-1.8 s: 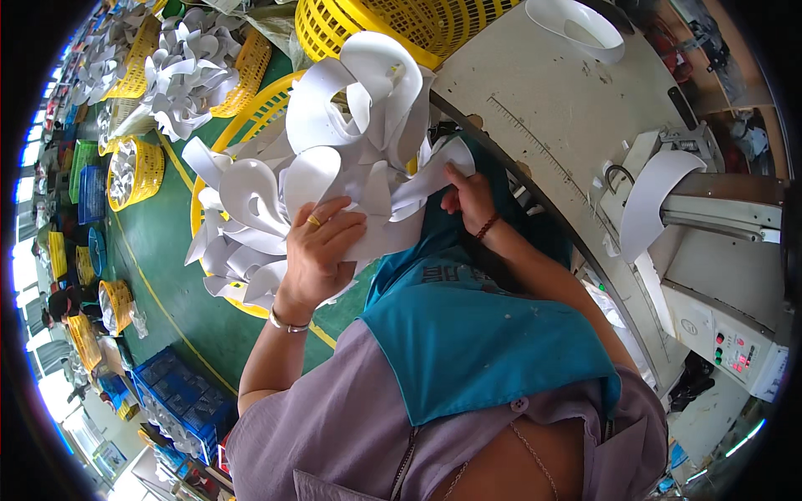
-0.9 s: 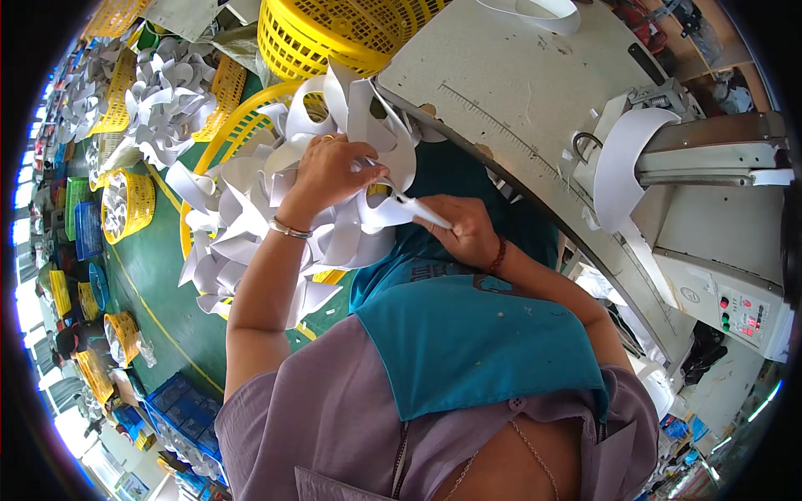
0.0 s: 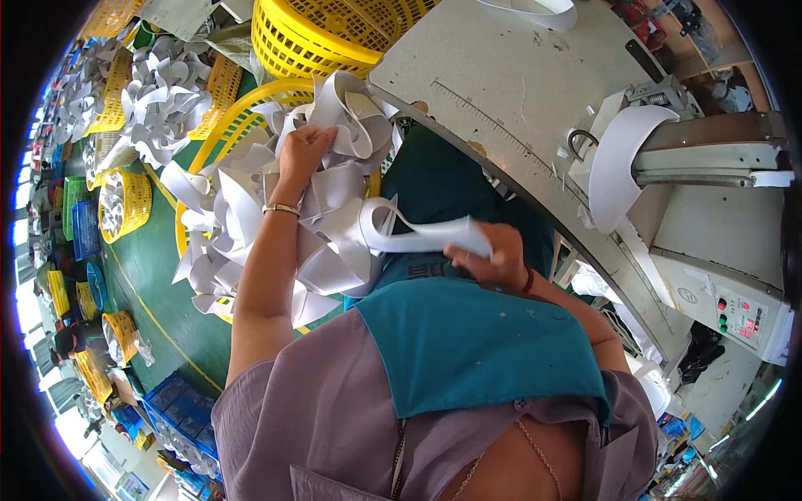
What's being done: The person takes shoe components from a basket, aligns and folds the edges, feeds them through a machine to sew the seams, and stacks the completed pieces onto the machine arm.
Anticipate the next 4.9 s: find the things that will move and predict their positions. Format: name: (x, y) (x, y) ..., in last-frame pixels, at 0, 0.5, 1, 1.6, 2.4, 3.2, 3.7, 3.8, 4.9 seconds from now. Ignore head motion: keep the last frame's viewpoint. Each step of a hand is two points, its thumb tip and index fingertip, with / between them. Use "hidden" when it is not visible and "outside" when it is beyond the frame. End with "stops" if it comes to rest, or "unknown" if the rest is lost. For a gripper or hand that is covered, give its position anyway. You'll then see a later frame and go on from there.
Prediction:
white fabric shoe upper: (420, 234) (408, 196) (399, 193) (405, 197) (407, 196) (410, 192) (416, 195) (425, 188) (566, 249)
white fabric shoe upper: hidden hidden (367, 246) (370, 245) (366, 243) (352, 232) (362, 238) (357, 240) hidden
left hand: (333, 132)/(327, 139) (360, 227)/(348, 220) (358, 240)/(334, 230) (355, 232)/(337, 233) (346, 234)/(339, 230) (326, 233)/(323, 233) (299, 224)/(298, 227) (294, 221)/(292, 224) (575, 238)/(556, 229)
right hand: (447, 252)/(445, 238) (432, 198)/(432, 206) (427, 189)/(425, 200) (428, 197)/(427, 208) (429, 197)/(427, 206) (433, 192)/(430, 199) (442, 189)/(439, 201) (444, 185)/(442, 196) (558, 247)/(569, 219)

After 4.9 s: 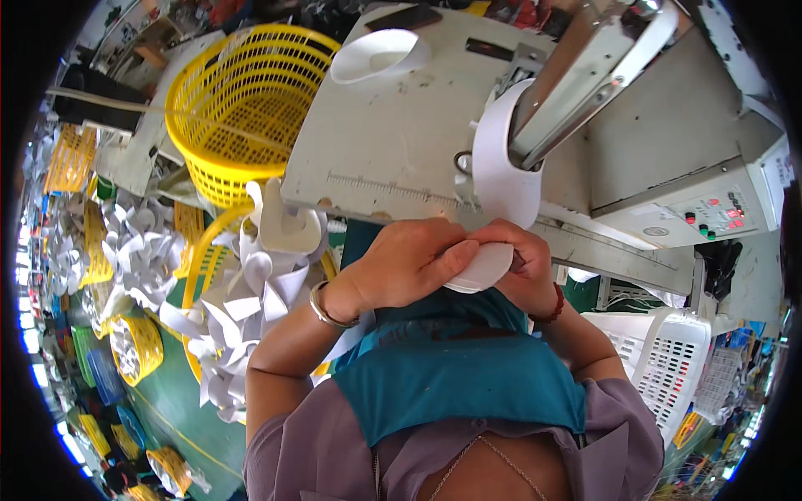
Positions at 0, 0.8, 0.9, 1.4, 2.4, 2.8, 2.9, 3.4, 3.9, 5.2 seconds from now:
white fabric shoe upper: (480, 267) (563, 172) (596, 125) (625, 39) (599, 55) (597, 57) (601, 59) (581, 75) (552, 114) (504, 173)
white fabric shoe upper: hidden (361, 334) (361, 334) (361, 334) (361, 334) (361, 334) (361, 334) (361, 334) (361, 334) (315, 337)
left hand: (474, 256)/(467, 253) (587, 135)/(572, 138) (606, 70)/(602, 83) outside outside outside outside outside (536, 2)/(563, 18) (296, 294)/(290, 277)
right hand: (475, 268)/(471, 240) (596, 180)/(578, 163) (654, 132)/(635, 122) (684, 45)/(671, 43) (669, 27)/(657, 14) (668, 29)/(664, 30) (669, 31)/(662, 29) (648, 32)/(624, 15) (614, 57)/(590, 49) (358, 331)/(337, 306)

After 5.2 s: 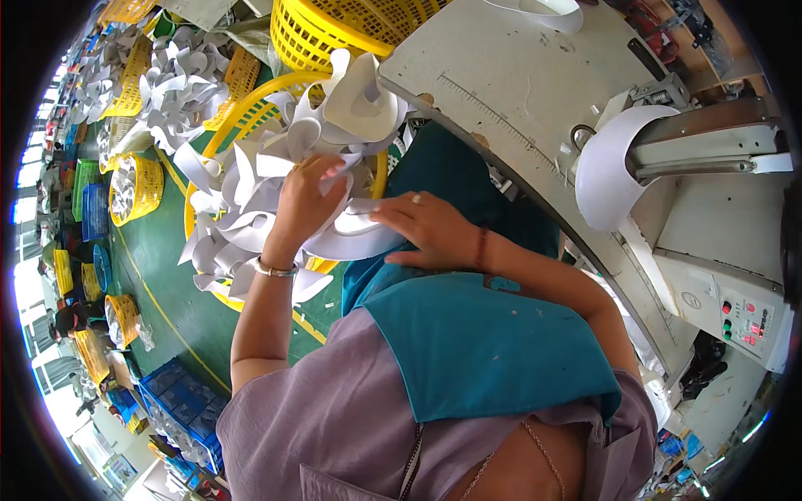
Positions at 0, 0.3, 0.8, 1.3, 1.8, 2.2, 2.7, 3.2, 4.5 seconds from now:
white fabric shoe upper: hidden hidden hidden (315, 190) (334, 201) (332, 208) (331, 221) (295, 231) (558, 167)
white fabric shoe upper: (351, 235) (348, 238) (373, 236) (388, 215) (394, 216) (391, 218) (393, 212) (388, 217) (481, 249)
left hand: (341, 182)/(343, 162) (337, 193)/(339, 168) (335, 186)/(338, 183) (360, 233)/(343, 231) (341, 232)/(334, 224) (335, 231)/(321, 235) (325, 228)/(306, 237) (288, 219)/(277, 231) (542, 95)/(559, 112)
right hand: (394, 247)/(384, 212) (386, 241)/(386, 229) (410, 238)/(415, 228) (415, 205)/(421, 196) (427, 208)/(433, 202) (417, 216)/(428, 206) (412, 212)/(423, 203) (426, 215)/(435, 210) (589, 161)/(578, 148)

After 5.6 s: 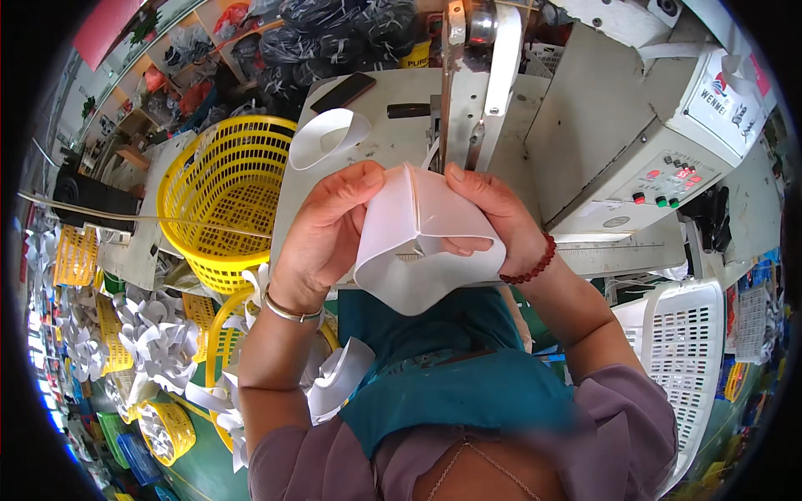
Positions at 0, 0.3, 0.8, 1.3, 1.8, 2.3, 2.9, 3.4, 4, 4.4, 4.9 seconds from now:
white fabric shoe upper: (424, 235) (444, 220) (450, 234) (470, 229) (478, 65) (475, 81) (478, 97) (478, 103) (466, 138) (448, 214) (436, 221)
left hand: (376, 177)/(386, 185) (392, 289)/(401, 263) (400, 232)/(444, 191) (461, 188)/(493, 192) (433, 14)/(449, 27) (422, 5)/(442, 12) (418, 1)/(449, 14) (422, 0)/(443, 18) (414, 50)/(438, 59) (426, 137)/(433, 145) (390, 251)/(396, 245)
right hand: (457, 173)/(434, 200) (475, 172)/(448, 190) (534, 210)/(499, 202) (517, 209)/(500, 191) (561, 39)/(540, 37) (552, 25)/(536, 17) (544, 20)/(525, 18) (542, 22)/(531, 26) (508, 64)/(487, 68) (483, 133)/(471, 136) (505, 171)/(501, 160)

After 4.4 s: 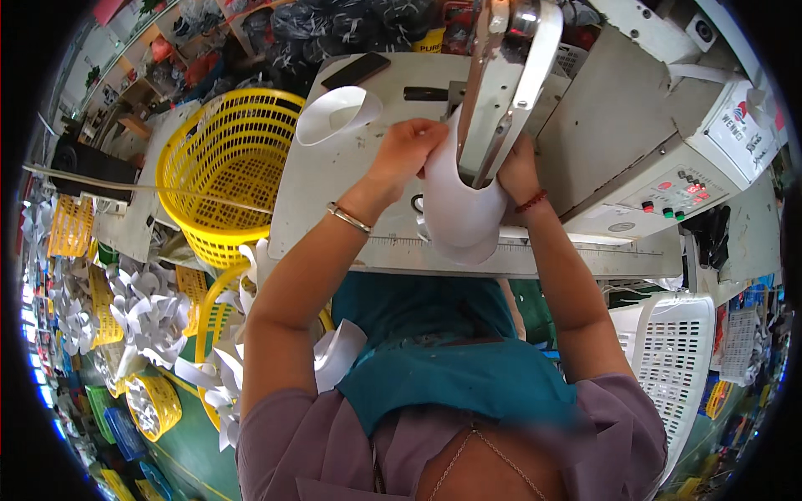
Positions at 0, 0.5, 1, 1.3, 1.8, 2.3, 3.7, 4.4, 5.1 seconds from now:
white fabric shoe upper: hidden (271, 286) (289, 287) (286, 314) (297, 313) (307, 291) (472, 231) (504, 84) (503, 95)
left hand: (444, 124)/(449, 132) (396, 235)/(402, 229) (276, 283)/(261, 273) (281, 315)/(275, 314) (330, 348)/(323, 344) (318, 301)/(325, 308) (479, 204)/(479, 209) outside/(479, 12) outside/(484, 2)
right hand: (500, 125)/(487, 127) (518, 166)/(515, 154) (415, 299)/(400, 296) (390, 302)/(382, 297) (336, 316)/(349, 322) (355, 332)/(365, 327) (531, 196)/(498, 202) (597, 42)/(574, 38) (591, 36)/(574, 34)

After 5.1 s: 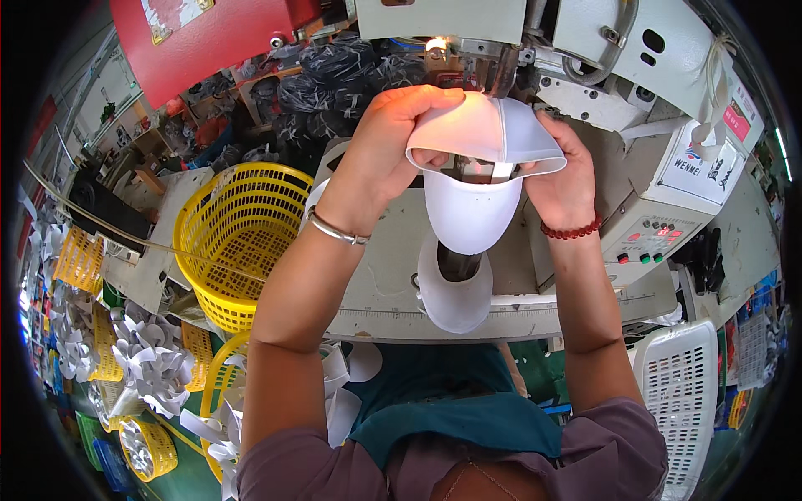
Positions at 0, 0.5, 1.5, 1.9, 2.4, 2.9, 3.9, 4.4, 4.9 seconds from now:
white fabric shoe upper: (479, 185) (479, 185) (475, 209) (463, 248) (449, 277) stops
white fabric shoe upper: (363, 361) (363, 361) (363, 361) (363, 361) (363, 361) (361, 367) (398, 369) (383, 335) (414, 337)
left hand: (449, 89)/(458, 108) (441, 83)/(453, 107) (433, 117)/(447, 126) (443, 201)/(445, 190) (329, 338)/(330, 328) (312, 385)/(306, 366) (303, 384)/(306, 370) (348, 342)/(357, 331) (405, 318)/(418, 308)
right hand: (551, 117)/(536, 119) (548, 117)/(534, 125) (525, 132)/(510, 137) (505, 188)/(495, 192) (485, 318)/(477, 313) (371, 363)/(358, 344) (425, 382)/(418, 369) (426, 379)/(410, 356) (487, 358)/(463, 312)

